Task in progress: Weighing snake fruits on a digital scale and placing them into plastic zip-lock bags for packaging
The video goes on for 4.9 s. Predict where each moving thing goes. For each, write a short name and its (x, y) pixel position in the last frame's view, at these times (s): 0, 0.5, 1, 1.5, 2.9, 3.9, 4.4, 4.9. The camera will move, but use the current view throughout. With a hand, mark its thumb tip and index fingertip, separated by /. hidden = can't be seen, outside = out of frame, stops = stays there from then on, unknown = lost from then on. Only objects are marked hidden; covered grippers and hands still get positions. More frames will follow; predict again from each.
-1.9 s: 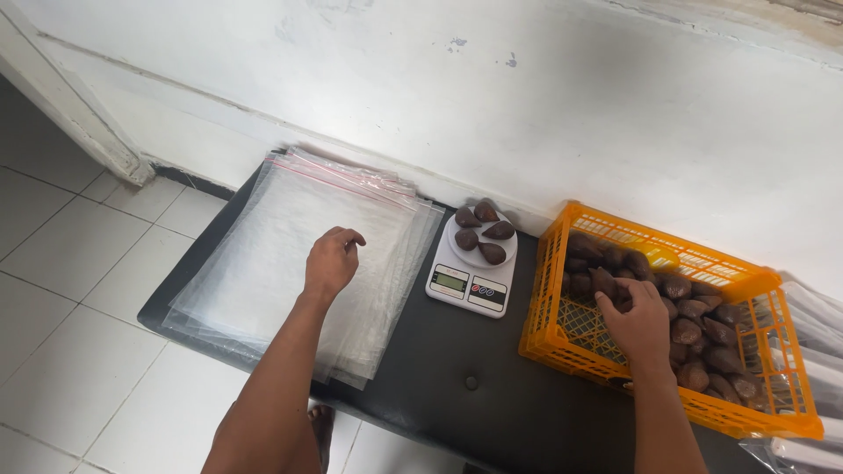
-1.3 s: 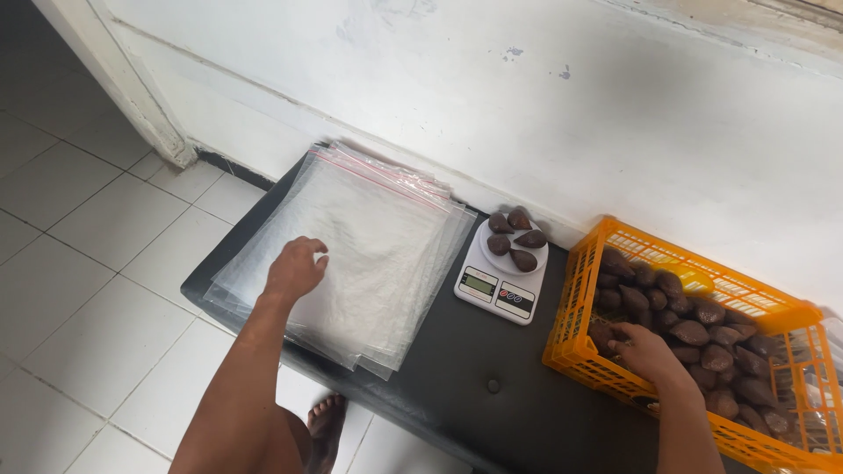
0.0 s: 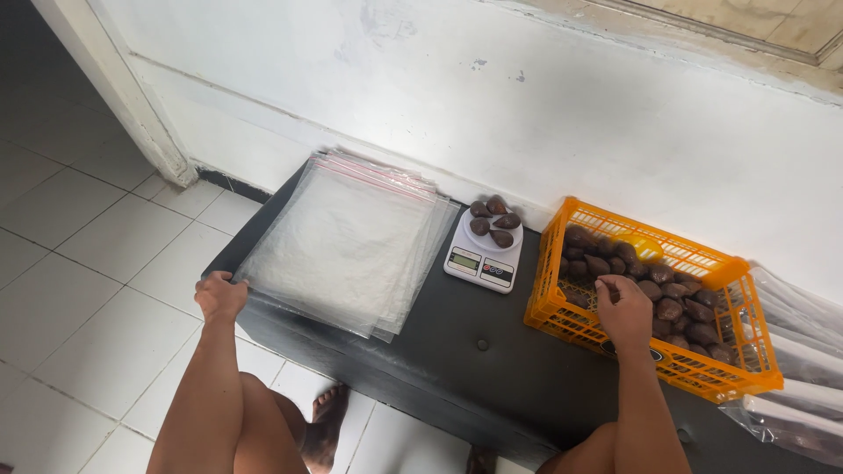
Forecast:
clear zip-lock bag with red seal: (348, 245) (348, 245) (377, 275) (374, 287) (375, 280) (414, 332) (413, 322) (418, 333)
left hand: (245, 286)/(227, 281) (245, 265)/(241, 261) (355, 274)/(354, 270) (323, 249)/(295, 247) (320, 228)/(316, 209) (401, 262)/(409, 263) (382, 232)/(372, 222) (395, 246)/(386, 248)
right hand: (600, 282)/(600, 279) (623, 277)/(620, 284) (587, 277)/(587, 278) (447, 329)/(460, 321) (438, 341)/(456, 316) (524, 276)/(527, 266) (515, 282)/(509, 291) (500, 298)/(502, 297)

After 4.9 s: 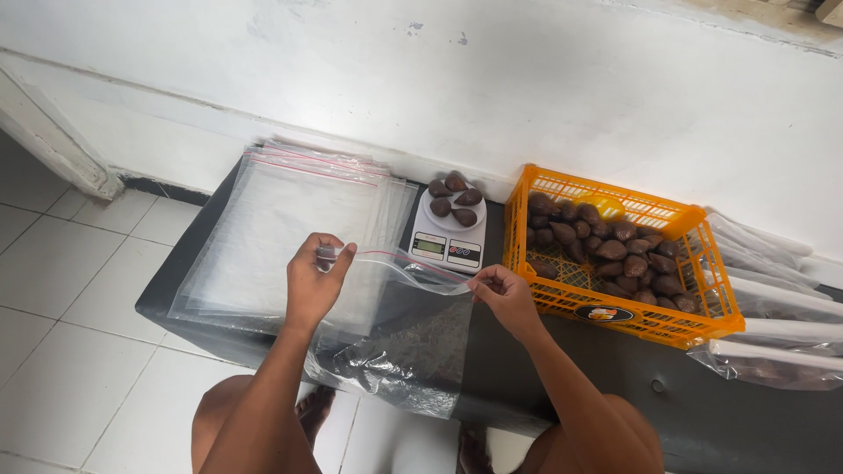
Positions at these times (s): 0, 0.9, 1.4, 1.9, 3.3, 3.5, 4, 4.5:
clear zip-lock bag with red seal: (393, 329) (402, 337) (351, 201) (360, 272) (347, 254) (350, 262) (347, 272) (347, 268)
left hand: (352, 247)/(342, 250) (310, 276)/(307, 271) (222, 161)/(213, 143) (257, 272)/(251, 255) (281, 303)/(264, 285) (279, 309)/(277, 287) (273, 316)/(266, 307) (298, 315)/(286, 318)
right hand: (471, 284)/(473, 282) (480, 286)/(480, 281) (514, 138)/(504, 132) (463, 270)/(468, 267) (426, 306)/(422, 299) (423, 313)/(421, 305) (427, 317)/(426, 316) (434, 301)/(437, 297)

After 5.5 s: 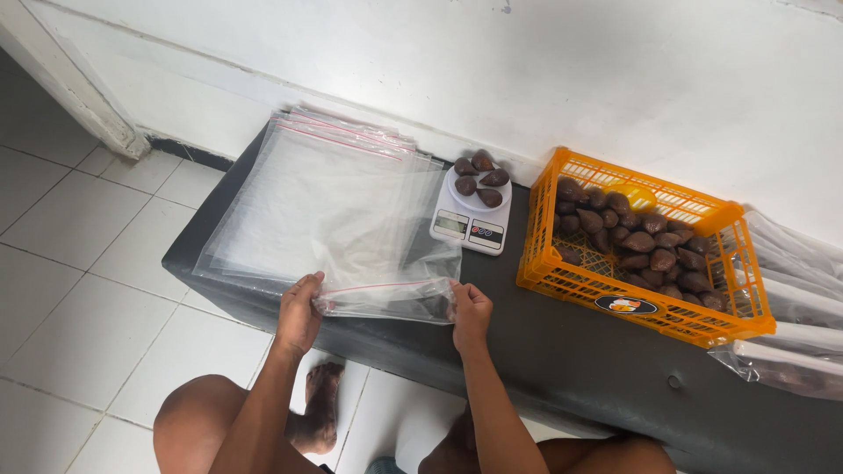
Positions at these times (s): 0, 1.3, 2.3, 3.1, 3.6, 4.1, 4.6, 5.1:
clear zip-lock bag with red seal: (389, 261) (382, 245) (382, 245) (382, 233) (374, 242) (375, 242) (376, 246) (375, 252)
left hand: (321, 276)/(321, 289) (305, 286)/(304, 281) (301, 281)/(300, 278) (307, 272)/(301, 262) (309, 279)/(308, 267) (301, 285)/(301, 274) (351, 296)/(354, 281) (410, 332)/(407, 301)
right hand: (453, 283)/(454, 300) (460, 295)/(460, 286) (461, 297)/(461, 288) (462, 278)/(469, 270) (453, 283)/(452, 275) (453, 290)/(452, 282) stops

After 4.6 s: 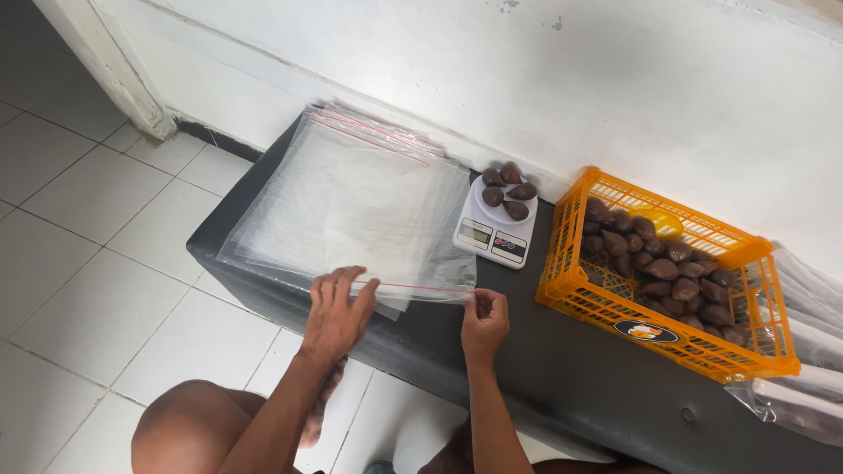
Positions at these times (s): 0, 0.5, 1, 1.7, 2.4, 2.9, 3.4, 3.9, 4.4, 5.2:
clear zip-lock bag with red seal: (400, 248) (398, 254) (399, 257) (398, 256) (400, 258) (442, 248) (476, 254) (512, 255) (526, 256) (521, 267)
left hand: (372, 296)/(377, 281) (427, 337)/(426, 305) (349, 312)/(349, 286) (325, 278)/(325, 270) (335, 272)/(330, 263) (363, 250)/(361, 239) (411, 257)/(413, 255) (432, 242)/(427, 242) (437, 272)/(441, 255) (445, 246)/(438, 254)
right hand: (472, 298)/(478, 293) (473, 298)/(476, 296) (474, 298)/(477, 292) (475, 289)/(479, 280) (474, 287)/(476, 273) (533, 271)/(527, 255) (562, 266)/(561, 255) (603, 275)/(602, 280) (612, 291)/(617, 278) (607, 292)/(612, 280)

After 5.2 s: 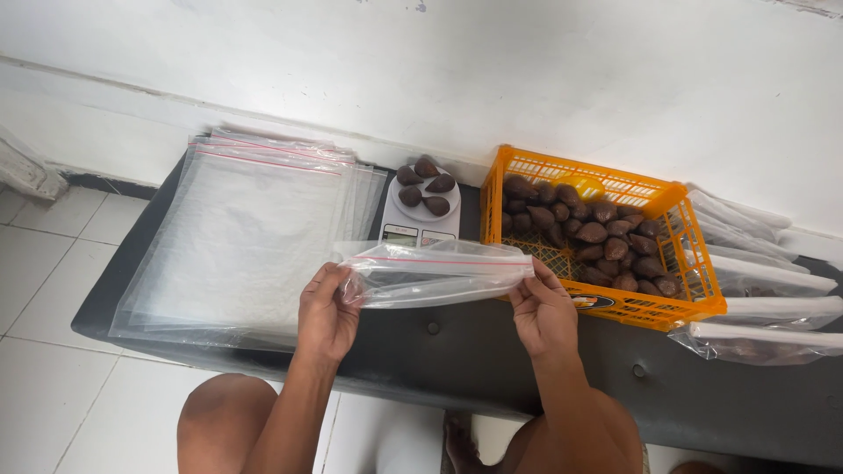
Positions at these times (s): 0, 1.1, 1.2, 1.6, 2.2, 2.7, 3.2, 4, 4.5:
clear zip-lock bag with red seal: (435, 271) (443, 270) (447, 271) (440, 288) (458, 260) (467, 247) (464, 273) (463, 276) (469, 278)
left hand: (348, 268)/(341, 278) (358, 273)/(352, 252) (355, 279)/(352, 259) (359, 283)/(358, 286) (388, 265)/(379, 247) (374, 259)/(373, 238) (384, 271)/(379, 276) (401, 299)/(388, 260) (389, 314)/(390, 281)
right hand: (528, 276)/(531, 263) (545, 277)/(546, 263) (551, 274)/(550, 258) (524, 274)/(520, 263) (544, 294)/(548, 272) (562, 273)/(560, 257) (547, 270)/(544, 259) (533, 300)/(543, 276) (554, 291)/(548, 270)

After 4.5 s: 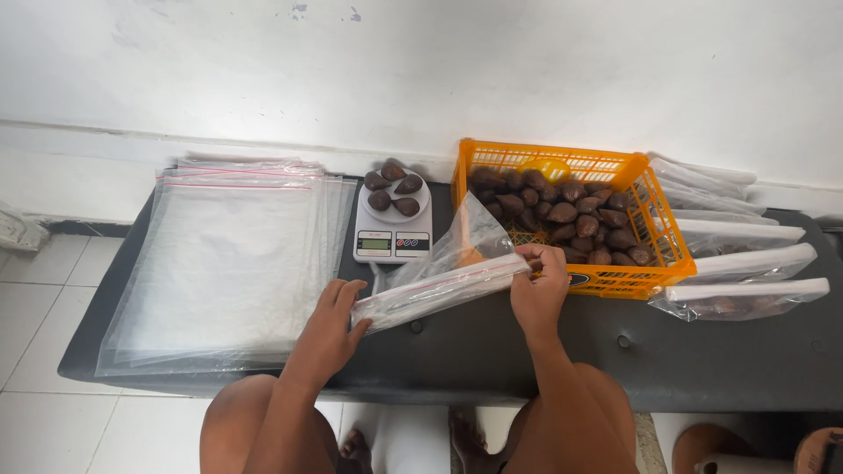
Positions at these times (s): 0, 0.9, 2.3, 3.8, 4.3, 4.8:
clear zip-lock bag with red seal: (441, 274) (409, 275) (425, 284) (388, 259) (376, 259) (373, 250)
left hand: (368, 320)/(365, 287) (317, 293)/(314, 267) (341, 282)/(345, 282) (293, 284)/(288, 273) (283, 285)/(270, 274) (290, 282)/(276, 273)
right hand: (525, 275)/(516, 256) (491, 273)/(491, 261) (510, 259)/(503, 256) (483, 278)/(483, 279) (468, 282)/(475, 282) (464, 282)/(476, 272)

